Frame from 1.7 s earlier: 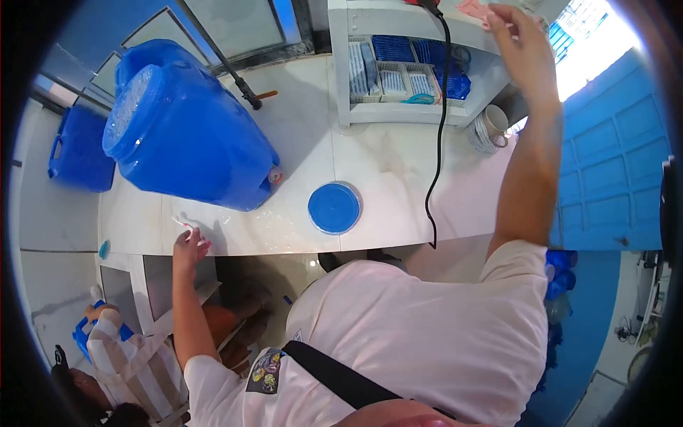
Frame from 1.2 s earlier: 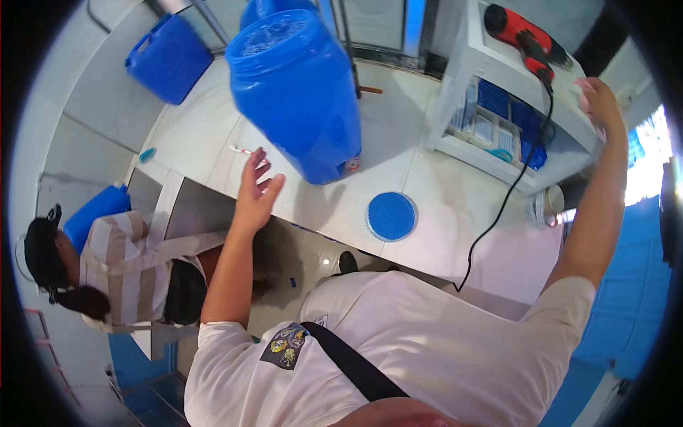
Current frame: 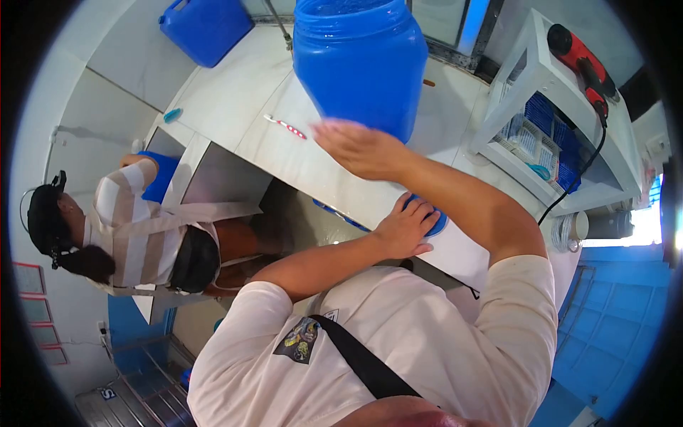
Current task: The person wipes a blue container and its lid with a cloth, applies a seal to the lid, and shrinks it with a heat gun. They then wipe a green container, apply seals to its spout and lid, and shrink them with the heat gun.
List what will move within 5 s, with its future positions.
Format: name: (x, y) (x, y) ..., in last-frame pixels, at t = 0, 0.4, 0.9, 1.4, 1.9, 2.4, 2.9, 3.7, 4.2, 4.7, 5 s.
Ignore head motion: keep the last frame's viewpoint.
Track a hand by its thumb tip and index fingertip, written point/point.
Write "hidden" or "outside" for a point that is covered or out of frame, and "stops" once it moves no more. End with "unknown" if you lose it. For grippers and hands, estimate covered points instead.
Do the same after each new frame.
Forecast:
large blue water container: (361, 69) (361, 69) (350, 79) (356, 72) (369, 83) (379, 89) (385, 68) (373, 136) (453, 366) (422, 335) (457, 339)
round blue lid: (426, 216) (422, 216) (361, 217) (279, 170) (354, 0) (357, 4) (379, 0) (296, 51) (494, 418) (445, 345) (474, 342)
pink cloth: (333, 128) (305, 37) (366, 22) (413, 16) (434, 184) (436, 226) (410, 222) (382, 237) (437, 333) outside outside
left hand: (430, 249)/(438, 213) (425, 241)/(431, 206) (372, 219)/(362, 195) (234, 163)/(274, 145) (401, 7)/outside outside (402, 23)/outside outside (407, 386)/(419, 379) (410, 331)/(414, 315) (450, 335)/(451, 325)
right hand: (341, 147)/(319, 135) (309, 88)/(286, 75) (416, 58)/(404, 55) (444, 17)/(404, 6) (450, 166)/(433, 171) (463, 209)/(432, 218) (410, 197)/(405, 191) (398, 225)/(396, 208) (454, 333)/(443, 318) outside outside

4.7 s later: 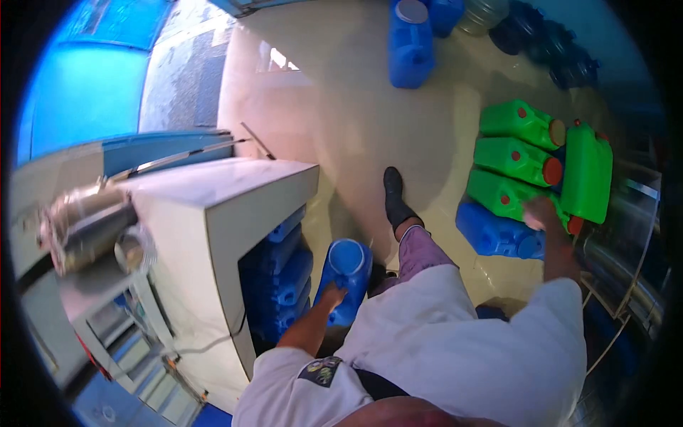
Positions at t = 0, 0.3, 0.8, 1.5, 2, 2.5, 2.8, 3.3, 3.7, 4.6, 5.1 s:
large blue water container: (344, 283) (356, 199) (367, 40) stops
round blue lid: (346, 256) (352, 171) (358, 3) stops
pink cloth: (531, 219) (552, 265) (481, 229) (152, 367) (84, 339) hidden hidden hidden hidden hidden hidden
left hand: (347, 289)/(334, 283) (360, 201)/(349, 199) (376, 114)/(371, 105) (314, 366)/(312, 365) (376, 378)/(377, 377) (355, 375)/(357, 375) (363, 390)/(366, 387) (472, 216)/(475, 203) (513, 270)/(516, 259) (427, 150)/(423, 137) (462, 92)/(463, 85)
right hand: (525, 204)/(529, 207) (544, 268)/(547, 270) (474, 227)/(473, 224) (159, 374)/(140, 359) (89, 350)/(80, 338) (92, 379)/(81, 374) outside (312, 332)/(312, 330) (383, 347)/(383, 345) (483, 311)/(483, 308) (474, 278)/(470, 279)

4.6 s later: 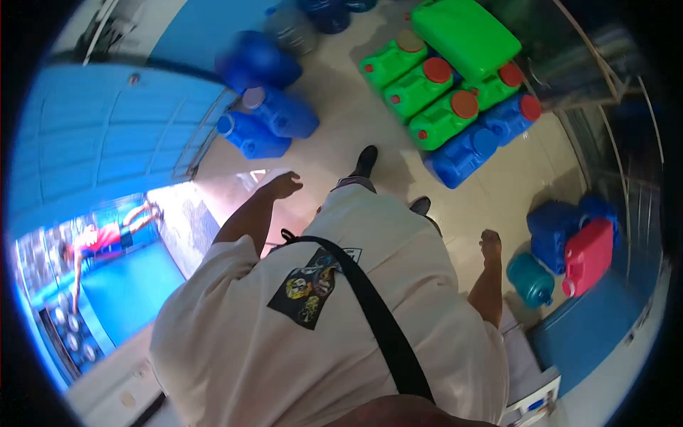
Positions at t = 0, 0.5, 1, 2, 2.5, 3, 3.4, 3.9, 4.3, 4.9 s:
green water container: (439, 122) (439, 122) (439, 122) (439, 122) (439, 122) (439, 122) (439, 122) (439, 118) (439, 122) (449, 246)
large round red lid: (464, 104) (464, 104) (464, 104) (464, 104) (464, 104) (464, 104) (464, 104) (465, 104) (472, 105) (513, 234)
small red screw cap: (422, 135) (422, 135) (422, 135) (422, 135) (422, 135) (422, 135) (422, 135) (422, 138) (418, 149) hidden
left hand: (302, 185)/(299, 178) (294, 127)/(295, 120) (315, 100)/(317, 96) (314, 106)/(315, 103) (305, 109)/(305, 105) (277, 130)/(277, 124) (255, 172)/(250, 169) (263, 180)/(258, 179) (271, 156)/(272, 149) (440, 114)/(455, 114)
right hand: (482, 232)/(482, 228) (425, 221)/(430, 222) (399, 243)/(402, 247) (414, 236)/(419, 240) (415, 234)/(417, 238) (438, 160)/(439, 164) (441, 121)/(448, 125) (436, 113)/(445, 121) (440, 120)/(450, 129) (443, 291)/(460, 300)

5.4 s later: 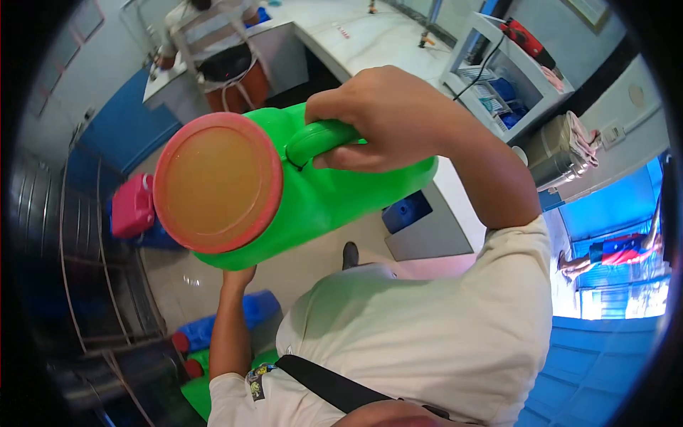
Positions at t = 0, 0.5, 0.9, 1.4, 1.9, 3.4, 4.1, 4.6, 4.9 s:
green water container: (315, 187) (396, 34) (395, 8) (386, 3) outside stops
large round red lid: (218, 183) outside outside outside stops
small red screw cap: hidden hidden (428, 22) outside outside outside stops
left hand: (254, 243)/(253, 232) (305, 110)/(295, 99) (343, 32)/(341, 17) outside outside outside outside outside outside
right hand: (333, 157)/(328, 128) (422, 7)/outside outside outside outside outside stops

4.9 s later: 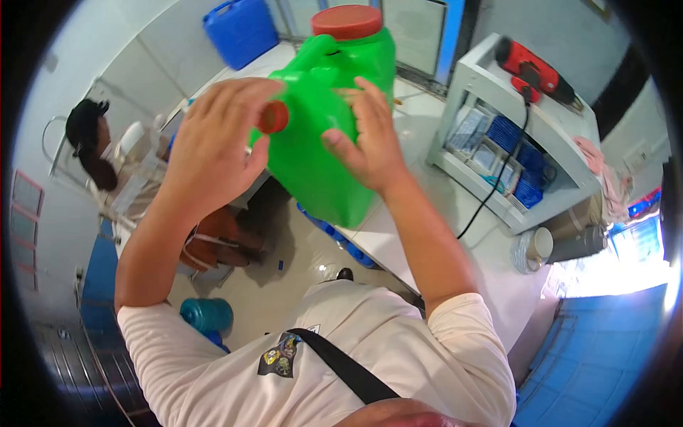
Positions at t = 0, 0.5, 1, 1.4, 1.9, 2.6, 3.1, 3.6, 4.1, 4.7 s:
green water container: (320, 128) (317, 123) (337, 124) (345, 131) (328, 110) (317, 121) (316, 119) (309, 65) (312, 65) (328, 108)
large round red lid: (347, 21) (347, 21) (353, 61) (335, 65) (338, 124) (421, 184) (413, 183) (430, 176) (420, 213) (408, 203)
small red screw cap: (272, 116) (269, 117) (272, 72) (276, 39) (283, 1) (351, 170) (367, 178) (392, 134) outside (328, 3)
left hand: (272, 140)/(271, 91) (282, 63)/(266, 34) (292, 53)/(313, 37) (303, 34)/(304, 43) (295, 31)/(321, 33) (408, 200)/(412, 185) (411, 194)/(413, 182) (394, 141)/(398, 127) (349, 55)/(349, 48) (306, 6)/(312, 21)
right hand: (318, 140)/(340, 99) (314, 140)/(337, 98) (390, 178)/(417, 158) (374, 203)/(404, 183) (368, 204)/(392, 183) (440, 173)/(417, 192) (416, 173)/(415, 174) (409, 177)/(455, 163) (400, 225)/(443, 196) (426, 201)/(417, 190)

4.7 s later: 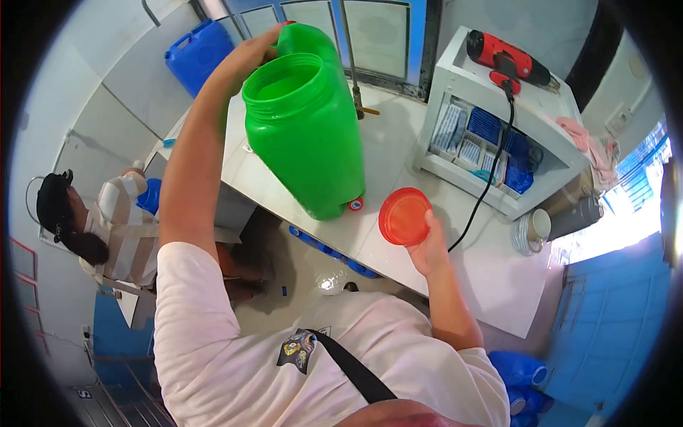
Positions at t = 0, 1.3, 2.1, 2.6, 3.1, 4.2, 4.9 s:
green water container: (306, 133) (302, 100) (303, 106) (303, 109) (305, 104) stops
large round red lid: (406, 217) (388, 125) (402, 202) stops
white printed plastic seal: hidden hidden hidden hidden hidden (408, 224) (377, 208)
left hand: (267, 31)/(275, 45) (323, 148)/(261, 127) (321, 176)/(302, 169) (343, 168)/(359, 172) (356, 187)/(369, 195) (394, 223)/(403, 220) (363, 208)/(367, 207)
right hand: (424, 213)/(412, 202) (375, 121)/(388, 119) (385, 221)/(396, 193) (508, 172)/(513, 164) (476, 151)/(485, 150) (416, 237)/(422, 237) (377, 216)/(380, 212)

